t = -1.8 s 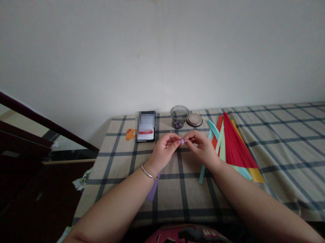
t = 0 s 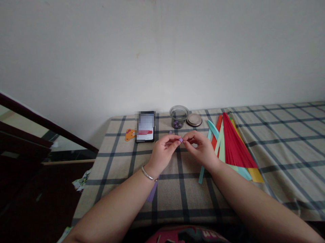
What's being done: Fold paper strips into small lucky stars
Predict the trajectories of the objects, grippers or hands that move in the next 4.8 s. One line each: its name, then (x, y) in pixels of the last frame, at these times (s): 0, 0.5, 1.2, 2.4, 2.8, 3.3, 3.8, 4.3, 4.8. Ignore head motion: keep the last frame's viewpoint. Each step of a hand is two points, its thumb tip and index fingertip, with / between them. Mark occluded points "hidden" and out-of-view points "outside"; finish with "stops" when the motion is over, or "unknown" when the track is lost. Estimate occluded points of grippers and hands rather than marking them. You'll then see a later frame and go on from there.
bunch of purple paper strips: (153, 189) (153, 189) (153, 189) (153, 189) (174, 141) (162, 172) (168, 169) stops
left hand: (181, 141)/(181, 138) (179, 142)/(181, 139) (178, 141)/(179, 142) (173, 146)/(177, 136) (171, 144)/(173, 142) (170, 143)/(173, 138) (173, 143)/(176, 141) (182, 145)/(179, 142) (180, 142)/(178, 141)
right hand: (183, 142)/(183, 142) (184, 142)/(184, 140) (182, 144)/(183, 142) (182, 117)/(186, 116) (187, 127)/(187, 125) (180, 140)/(179, 138) (179, 139)/(180, 141) (179, 139)/(177, 138) (180, 139)/(176, 137)

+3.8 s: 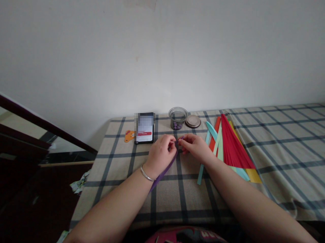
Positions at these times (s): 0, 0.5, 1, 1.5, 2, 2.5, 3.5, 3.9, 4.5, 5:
purple paper strip: hidden hidden hidden (167, 167) (171, 172) (178, 178) (181, 176) (178, 169) (167, 170) (162, 169)
bunch of purple paper strips: (167, 169) (167, 169) (166, 168) (162, 170) (165, 170) (164, 172) (159, 172) (162, 172) (153, 185) (153, 185)
left hand: (171, 144)/(175, 142) (181, 146)/(178, 143) (179, 143)/(177, 142) (177, 141)/(175, 141) (175, 143)/(177, 136) (177, 145)/(179, 140) (174, 138)/(175, 138) (172, 140)/(171, 131) (178, 144)/(179, 140) (174, 142)/(177, 142)
right hand: (177, 140)/(179, 142) (178, 140)/(176, 139) (178, 140)/(175, 138) (179, 141)/(176, 142) (181, 140)/(176, 138) (181, 142)/(179, 145) (180, 141)/(178, 146) (183, 136)/(179, 136) (181, 138)/(184, 140) (181, 140)/(181, 147)

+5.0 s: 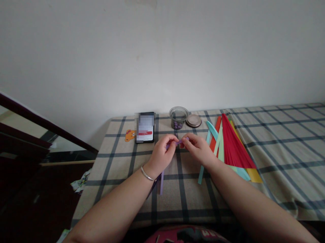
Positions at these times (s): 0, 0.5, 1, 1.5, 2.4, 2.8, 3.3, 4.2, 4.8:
purple paper strip: (163, 169) (162, 172) (166, 162) (167, 159) (169, 154) (167, 158) (168, 154) (166, 170) (165, 171)
left hand: (175, 142)/(178, 142) (176, 146)/(180, 145) (174, 138)/(176, 136) (177, 138)/(173, 138) (177, 140)/(178, 136) (177, 139)/(176, 137) (177, 139)/(173, 134) (178, 140)/(177, 137) (178, 141)/(178, 137)
right hand: (182, 139)/(182, 147) (179, 142)/(181, 150) (183, 138)/(180, 139) (180, 142)/(183, 143) (180, 142)/(183, 143) (181, 140)/(180, 140) (179, 142)/(181, 136) (180, 141)/(178, 138) (179, 141)/(177, 139)

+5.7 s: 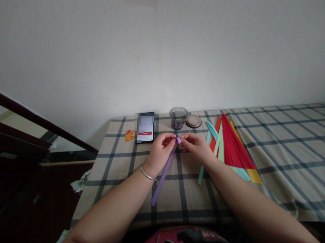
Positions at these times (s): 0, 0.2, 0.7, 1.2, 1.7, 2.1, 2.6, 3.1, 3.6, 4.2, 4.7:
left hand: (176, 140)/(176, 137) (175, 140)/(175, 138) (176, 140)/(175, 139) (176, 140)/(174, 139) (178, 140)/(176, 141) (177, 139)/(174, 144) (180, 144)/(177, 138) (179, 142)/(179, 139) (177, 140)/(175, 142) (179, 142)/(178, 145) (179, 142)/(179, 144)
right hand: (179, 140)/(178, 141) (179, 140)/(179, 140) (179, 141)/(178, 139) (180, 139)/(178, 139) (180, 139)/(181, 141) (185, 137)/(188, 140) (182, 140)/(187, 143) (180, 140)/(182, 142) (182, 138)/(186, 143) (181, 140)/(181, 140) (179, 141)/(181, 143)

